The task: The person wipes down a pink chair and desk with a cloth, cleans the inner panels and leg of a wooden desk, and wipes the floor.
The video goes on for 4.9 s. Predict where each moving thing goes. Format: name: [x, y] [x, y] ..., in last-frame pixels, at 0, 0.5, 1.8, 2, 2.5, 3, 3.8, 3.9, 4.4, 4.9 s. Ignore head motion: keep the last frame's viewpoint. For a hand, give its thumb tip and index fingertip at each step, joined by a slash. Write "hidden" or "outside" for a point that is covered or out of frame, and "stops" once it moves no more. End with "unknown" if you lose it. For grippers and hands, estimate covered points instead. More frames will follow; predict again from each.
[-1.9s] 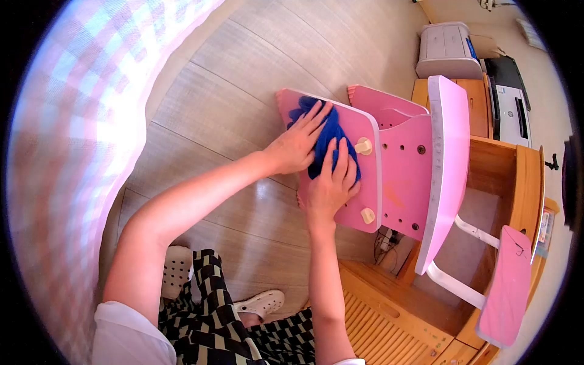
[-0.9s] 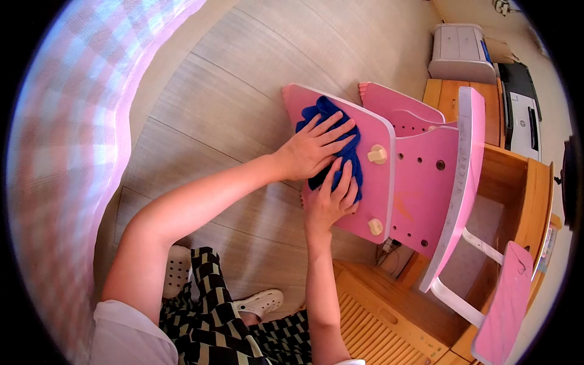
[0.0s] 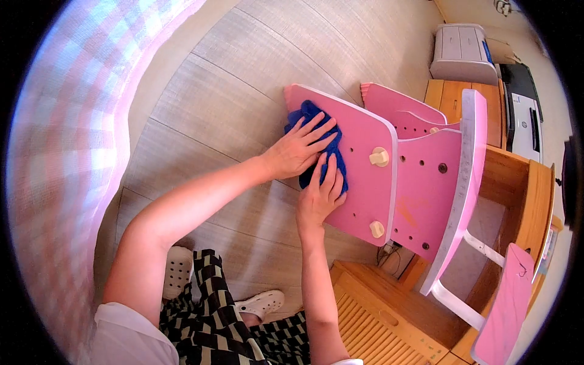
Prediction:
blue cloth: [320, 146] [333, 160] [313, 147] [310, 144] [312, 146] [325, 146] [339, 137] [334, 135] [324, 126] [312, 120]
left hand: [320, 153]/[336, 135] [338, 172]/[357, 149] [313, 147]/[316, 122] [308, 141]/[309, 115] [310, 145]/[314, 118] [325, 149]/[331, 120] [342, 146]/[359, 116] [339, 141]/[352, 112] [326, 130]/[335, 103] [311, 117]/[313, 91]
right hand: [318, 181]/[323, 157] [328, 194]/[341, 172] [307, 167]/[314, 148] [302, 164]/[308, 144] [306, 168]/[312, 147] [319, 174]/[327, 151] [337, 170]/[346, 148] [332, 165]/[340, 144] [319, 155]/[328, 134] [308, 144]/[311, 119]

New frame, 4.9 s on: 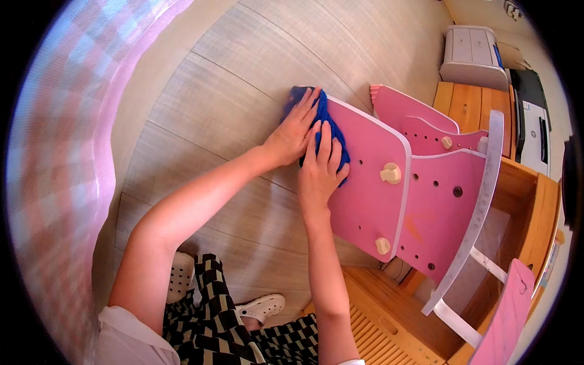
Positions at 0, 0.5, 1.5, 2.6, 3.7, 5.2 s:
blue cloth: [319, 128] [310, 122] [312, 154] [310, 148] [309, 142] [320, 168]
left hand: [318, 124]/[321, 96] [306, 115]/[305, 90] [308, 153]/[305, 126] [305, 145]/[301, 119] unknown
right hand: [314, 153]/[318, 127] [302, 140]/[307, 118] [310, 176]/[313, 152] [307, 166]/[308, 144] [305, 160]/[307, 136] [320, 190]/[321, 170]

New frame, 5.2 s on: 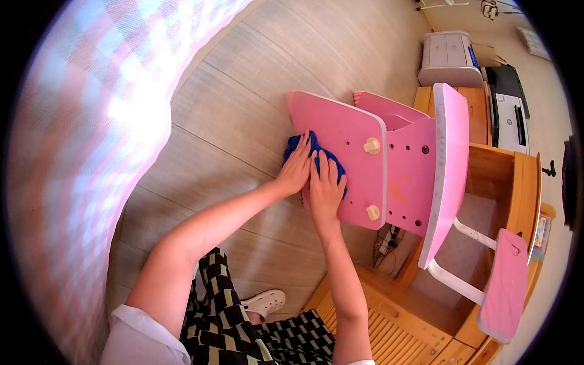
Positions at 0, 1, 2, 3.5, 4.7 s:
blue cloth: [314, 157] [309, 118] [312, 145] [331, 217] [449, 288]
pink chair: [423, 178] [423, 178] [423, 178] [423, 178] [462, 221]
left hand: [311, 155]/[308, 133] [304, 111]/[299, 91] [307, 141]/[303, 121] [327, 217]/[324, 194] [428, 289]/[461, 288]
right hand: [315, 175]/[315, 157] [308, 133]/[309, 115] [312, 163]/[315, 143] [334, 236]/[335, 221] [447, 288]/[465, 286]

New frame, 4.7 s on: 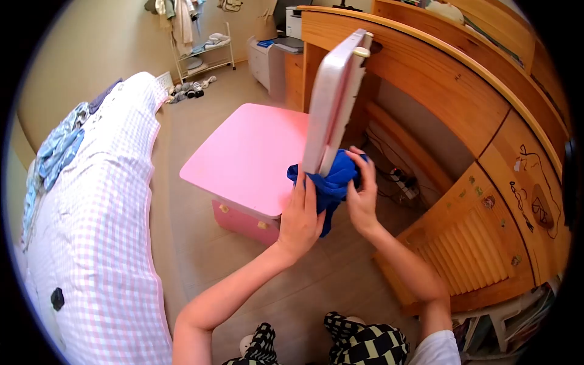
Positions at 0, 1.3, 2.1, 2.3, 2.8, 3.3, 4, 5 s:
blue cloth: [330, 182] [150, 209] [127, 201] [182, 191] [213, 167] [214, 167] [179, 208] [192, 202]
pink chair: [269, 160] [192, 172] [175, 161] [173, 157] [185, 153] [190, 159] [183, 171] [181, 178]
left hand: [323, 208]/[309, 176] [150, 223]/[148, 206] [129, 202]/[113, 189] [172, 212]/[164, 191] [219, 183]/[216, 157] [216, 183]/[214, 165] [172, 216]/[176, 206] [185, 221]/[194, 210]
right hand: [349, 177]/[349, 153] [158, 207]/[149, 183] [145, 206]/[132, 178] [209, 187]/[196, 163] [226, 154]/[214, 141] [229, 156]/[216, 149] [197, 203]/[194, 195] [214, 206]/[206, 194]

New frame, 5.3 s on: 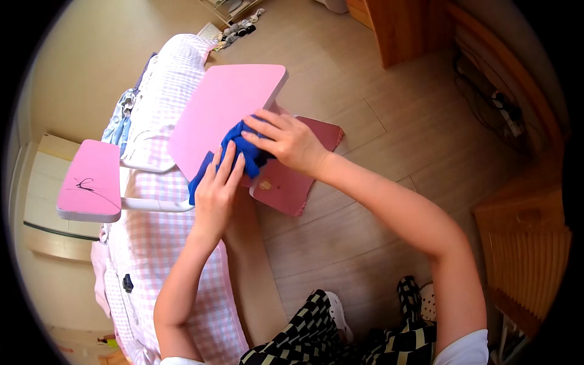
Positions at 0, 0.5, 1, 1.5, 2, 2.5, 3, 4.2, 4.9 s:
blue cloth: [234, 155] [254, 111] [255, 114] [259, 142] [270, 122] [272, 135] [265, 152] [252, 159] [255, 166]
left hand: [231, 178]/[239, 155] [252, 132]/[266, 110] [281, 132]/[280, 109] [278, 149]/[279, 128] [259, 157]/[263, 132] [268, 167]/[271, 146] [266, 183]/[268, 164] [252, 187]/[256, 167] [260, 190]/[266, 169]
right hand: [263, 146]/[248, 134] [287, 107]/[270, 91] [302, 105]/[296, 91] [299, 114]/[288, 99] [284, 106]/[279, 91] [275, 140]/[273, 115] [271, 159]/[269, 139] [261, 159]/[258, 140] [269, 163]/[265, 147]

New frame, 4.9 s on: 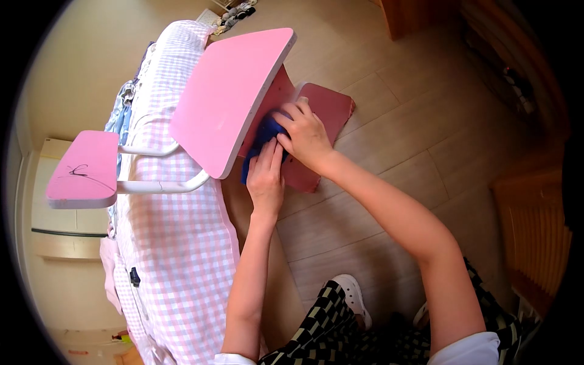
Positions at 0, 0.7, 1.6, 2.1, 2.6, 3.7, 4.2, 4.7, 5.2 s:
blue cloth: [265, 139] [253, 132] [239, 164] [249, 135] [260, 110] [250, 135] [252, 127] [267, 94] [284, 62]
left hand: [271, 165]/[277, 141] [265, 163]/[270, 146] [242, 186]/[242, 172] [249, 159]/[255, 142] [259, 133]/[268, 114] [250, 160]/[254, 142] [251, 156]/[256, 135] [268, 124]/[273, 101] [286, 85]/[289, 65]
right hand: [280, 134]/[275, 116] [273, 125]/[268, 100] [256, 163]/[241, 144] [269, 132]/[255, 111] [281, 103]/[268, 84] [268, 136]/[258, 111] [271, 123]/[260, 103] [286, 88]/[278, 69] [302, 52]/[295, 38]

